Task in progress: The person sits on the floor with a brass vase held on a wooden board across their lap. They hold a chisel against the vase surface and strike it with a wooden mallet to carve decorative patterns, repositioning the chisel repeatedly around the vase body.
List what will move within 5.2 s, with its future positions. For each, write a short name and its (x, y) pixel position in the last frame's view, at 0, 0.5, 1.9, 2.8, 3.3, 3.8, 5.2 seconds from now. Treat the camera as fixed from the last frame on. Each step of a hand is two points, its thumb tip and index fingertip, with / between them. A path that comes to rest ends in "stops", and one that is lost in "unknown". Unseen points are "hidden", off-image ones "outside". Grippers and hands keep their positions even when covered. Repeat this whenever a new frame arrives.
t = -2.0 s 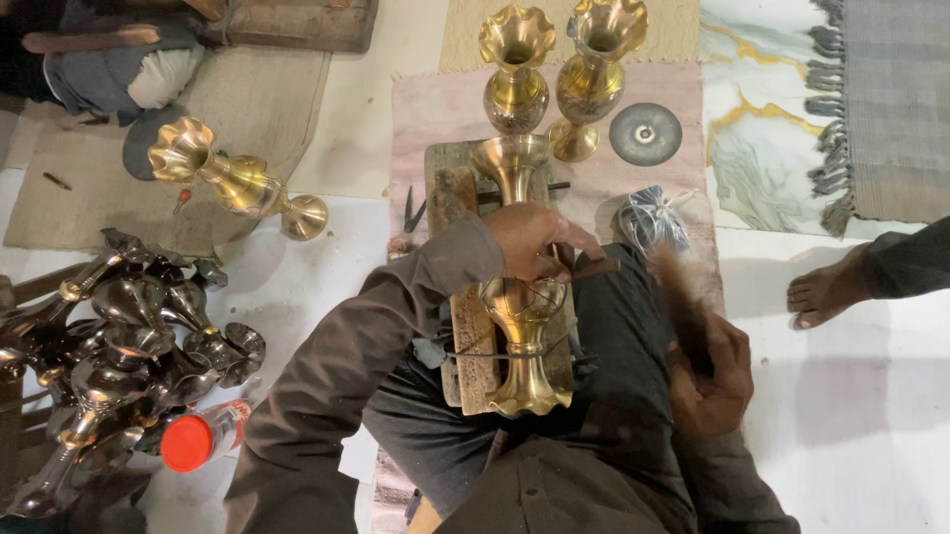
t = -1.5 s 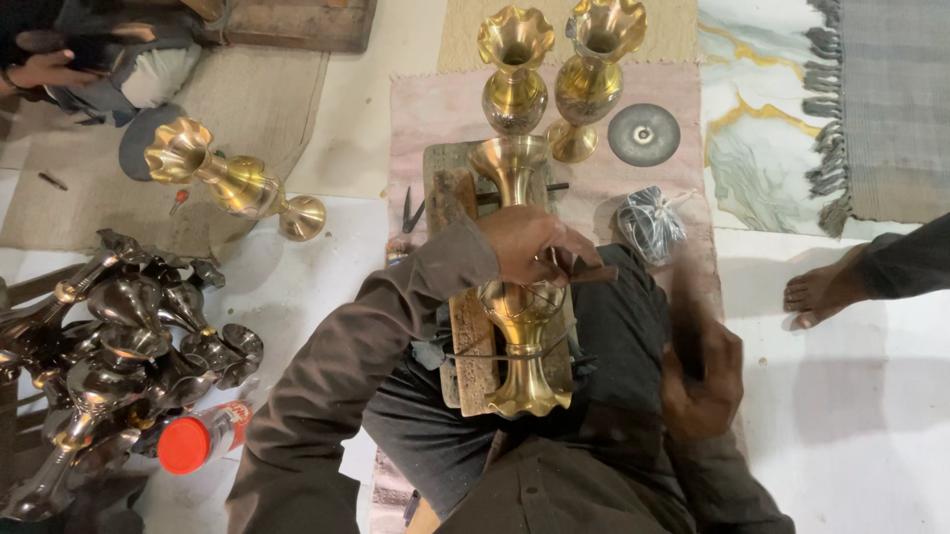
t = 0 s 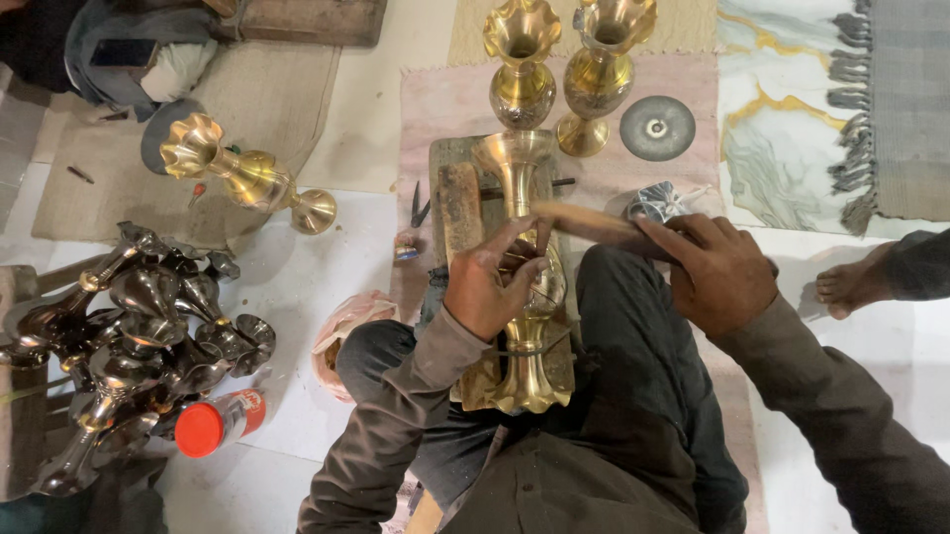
wooden mallet stick: (623, 234) (643, 201) (646, 310) (673, 226) (624, 223) (649, 164) (623, 230)
small metal chisel: (540, 243) (547, 246) (588, 265) (558, 242) (539, 234) (539, 231) (545, 244)
left hand: (543, 262)/(535, 213) (535, 267)/(545, 221) (561, 275)/(606, 244) (552, 261)/(561, 219) (540, 259)/(534, 205) (537, 253)/(532, 205) (539, 263)/(543, 214)
right hand: (681, 264)/(642, 216) (699, 243)/(672, 181) (667, 354)/(663, 295) (715, 266)/(704, 209) (682, 254)/(648, 203) (680, 202)/(657, 141) (678, 256)/(644, 216)

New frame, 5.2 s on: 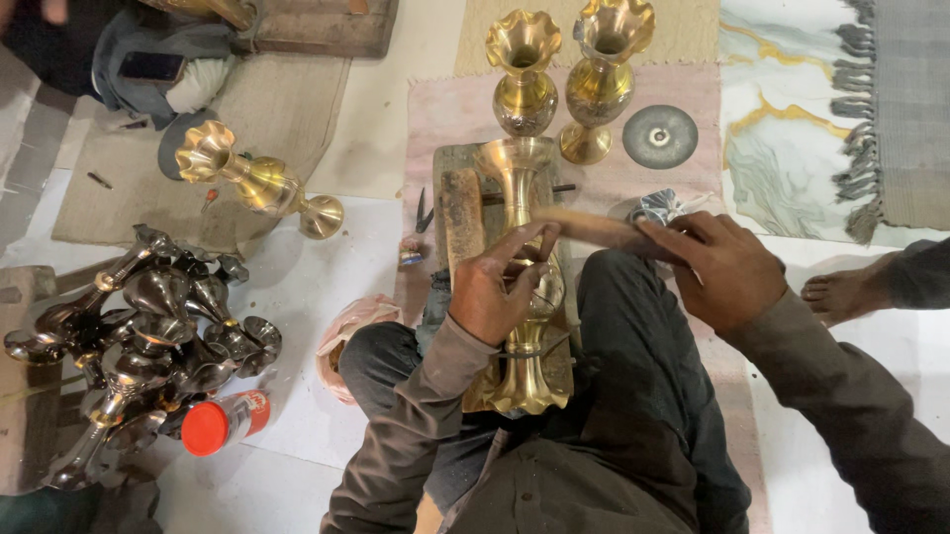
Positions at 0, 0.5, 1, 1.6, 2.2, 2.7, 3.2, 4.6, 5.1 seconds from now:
wooden mallet stick: (623, 236) (645, 213) (649, 213) (638, 225) (655, 217) (649, 246) (623, 283) (607, 252) (609, 252)
small metal chisel: (545, 248) (547, 247) (545, 247) (543, 251) (546, 252) (477, 214) (514, 207) (510, 208) (522, 210)
left hand: (539, 267)/(543, 218) (540, 265)/(542, 223) (540, 266)/(540, 225) (535, 269)/(537, 224) (536, 273)/(540, 229) (493, 238)/(467, 195) (523, 228)/(510, 192) (525, 227)/(511, 192) (530, 235)/(517, 187)
right hand: (678, 262)/(644, 221) (693, 234)/(645, 194) (708, 235)/(660, 192) (688, 247)/(656, 205) (717, 238)/(670, 201) (696, 281)/(677, 230) (638, 331)/(646, 283) (644, 298)/(639, 243) (639, 302)/(640, 249)

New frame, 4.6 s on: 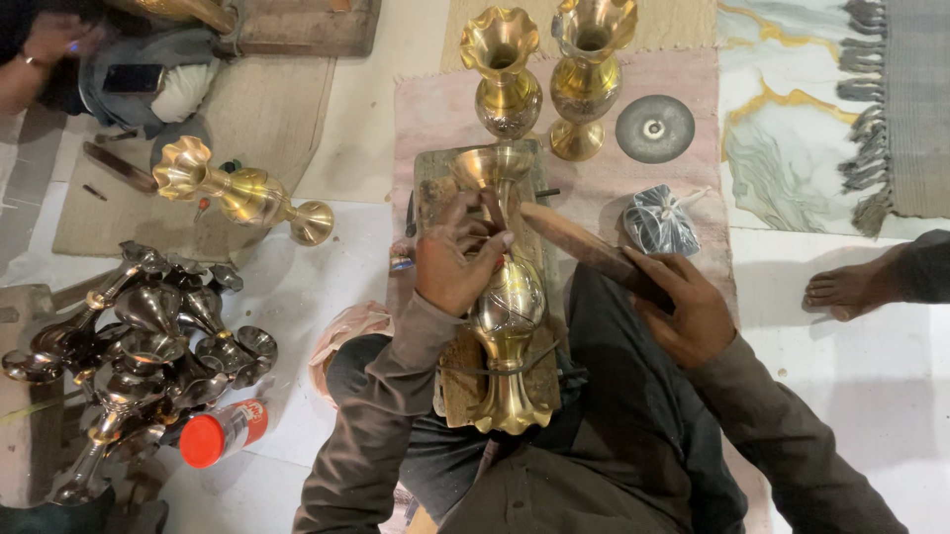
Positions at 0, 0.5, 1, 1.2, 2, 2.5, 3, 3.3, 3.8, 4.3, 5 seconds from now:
wooden mallet stick: (597, 257) (599, 256) (612, 266) (586, 252) (554, 249) (558, 258) (627, 252) (601, 317) (626, 325) (655, 315) (672, 270)
small metal chisel: (494, 215) (506, 217) (456, 209) (445, 223) (438, 219) (453, 227) (521, 224) (568, 246) (577, 261) (579, 264) (568, 239)
left hand: (510, 233)/(495, 198) (515, 242)/(501, 193) (473, 231)/(451, 192) (460, 221)/(441, 201) (458, 212)/(439, 196) (465, 223)/(447, 207) (521, 251)/(528, 208) (544, 264)/(580, 229) (548, 274)/(594, 247) (548, 278)/(592, 259) (543, 261)/(572, 227)
right hand: (636, 303)/(629, 247) (630, 307)/(630, 252) (607, 318)/(613, 284) (560, 307)/(559, 273) (519, 326)/(528, 287) (546, 328)/(554, 280) (632, 315)/(646, 258) (613, 368)/(621, 314) (640, 379)/(645, 320) (657, 363)/(671, 310) (676, 311)/(683, 264)

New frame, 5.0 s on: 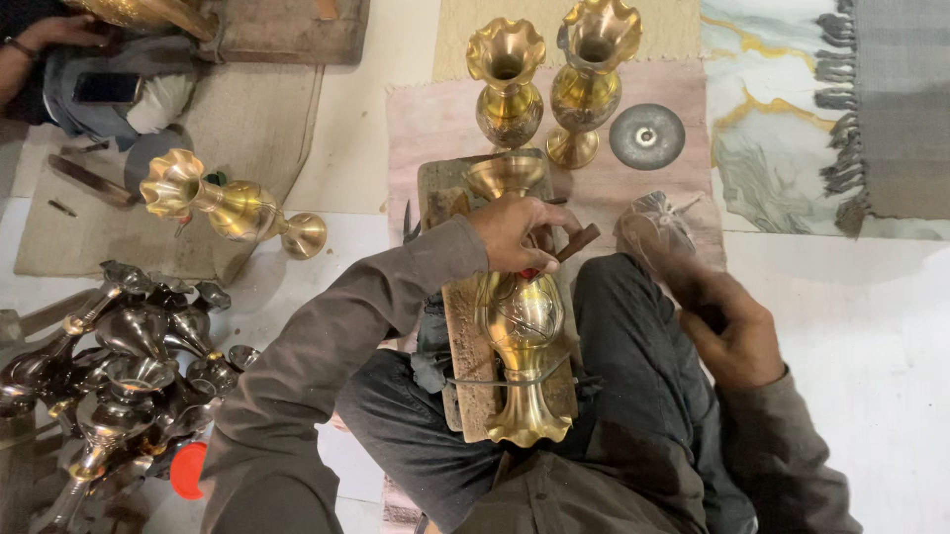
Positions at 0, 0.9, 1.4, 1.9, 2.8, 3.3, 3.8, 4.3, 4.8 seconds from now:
wooden mallet stick: (675, 274) (701, 320) (652, 333) (672, 332) (614, 322) (612, 249) (597, 139) (571, 140) (576, 168)
small metal chisel: (573, 246) (583, 281) (576, 297) (572, 223) (563, 222) (513, 220) (515, 213) stops
left hand: (550, 269)/(577, 234) (552, 290)/(593, 277) (551, 297)/(586, 296) (558, 253)/(587, 217) (555, 250)/(581, 201) (520, 247)/(502, 195) stops
right hand: (681, 314)/(687, 268) (675, 357)/(709, 313) (666, 383)/(677, 339) (658, 376)/(686, 326) (636, 373)/(642, 320) (675, 283)/(639, 230) (653, 191)/(627, 127) (628, 176)/(589, 115) (655, 181)/(597, 144)

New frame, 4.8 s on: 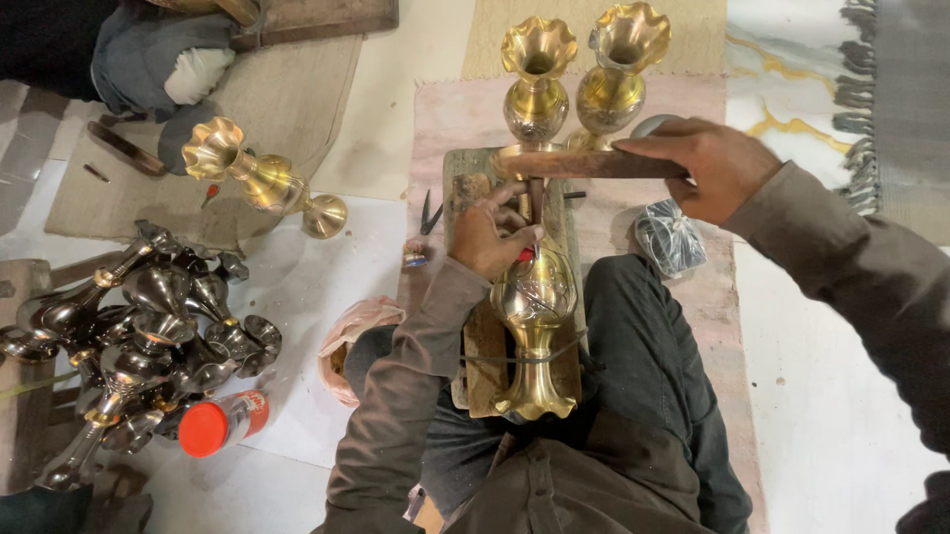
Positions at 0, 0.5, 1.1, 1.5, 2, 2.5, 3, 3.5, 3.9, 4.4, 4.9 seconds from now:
wooden mallet stick: (597, 165) (617, 152) (607, 154) (634, 199) (648, 206) (607, 157) (615, 157) (594, 146) (604, 140) (627, 154) (683, 160)
small metal chisel: (536, 206) (535, 210) (532, 216) (520, 210) (533, 213) (523, 219) (510, 226) (501, 229) (511, 228) (531, 214) (554, 216)
left hand: (536, 235)/(520, 188) (539, 235)/(522, 189) (541, 239)/(524, 198) (532, 231)/(513, 188) (533, 239)/(527, 195) (533, 241)/(508, 197) (525, 242)/(497, 205) (520, 244)/(489, 214) (527, 245)/(497, 214) (537, 239)/(526, 198) (543, 246)/(550, 198)
right hand: (672, 183)/(619, 143) (673, 177)/(630, 130) (679, 174)/(626, 129) (693, 222)/(652, 186) (702, 219)/(653, 192) (672, 152)/(605, 134) (679, 170)/(611, 137) (663, 160)/(590, 128) (656, 146)/(575, 124) (698, 170)/(646, 128) (713, 214)/(714, 151)

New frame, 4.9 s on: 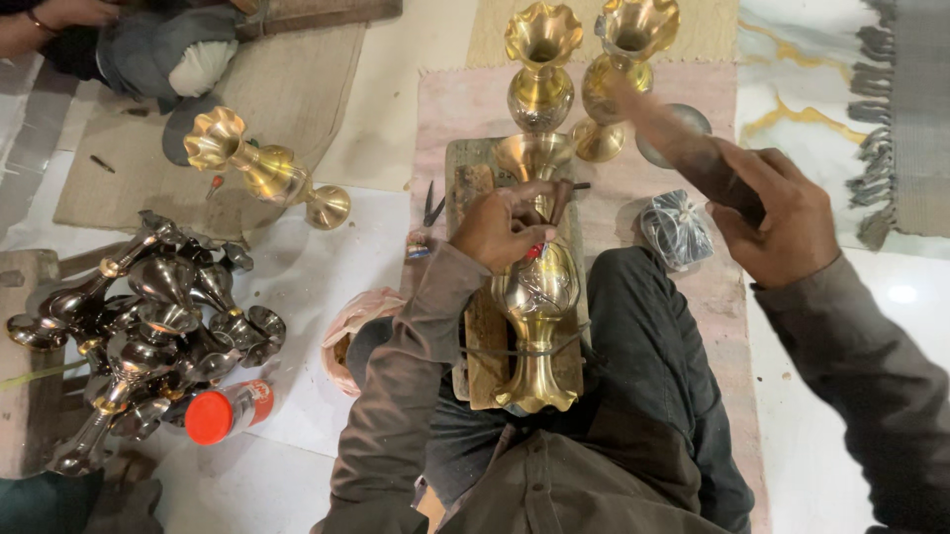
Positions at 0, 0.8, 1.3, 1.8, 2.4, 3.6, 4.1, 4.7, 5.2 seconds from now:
wooden mallet stick: (690, 151) (631, 250) (648, 206) (609, 168) (621, 166) (660, 183) (653, 208) (634, 204) (619, 159)
small metal chisel: (558, 208) (518, 240) (512, 244) (520, 239) (534, 235) (551, 243) (516, 224) (536, 223) (537, 219)
left hand: (546, 238)/(554, 190) (529, 259)/(513, 224) (529, 261)/(502, 229) (529, 259)/(512, 222) (539, 259)/(526, 216) (552, 265)/(547, 218) (531, 244)/(515, 199) (539, 248)/(532, 190) (544, 246)/(532, 195)
right hand: (720, 206)/(723, 142) (684, 275)/(651, 233) (696, 219)/(644, 191) (677, 189)/(616, 146) (688, 195)/(642, 139) (706, 227)/(686, 154) (710, 241)/(672, 184) (703, 231)/(652, 184) (680, 182)/(638, 133)

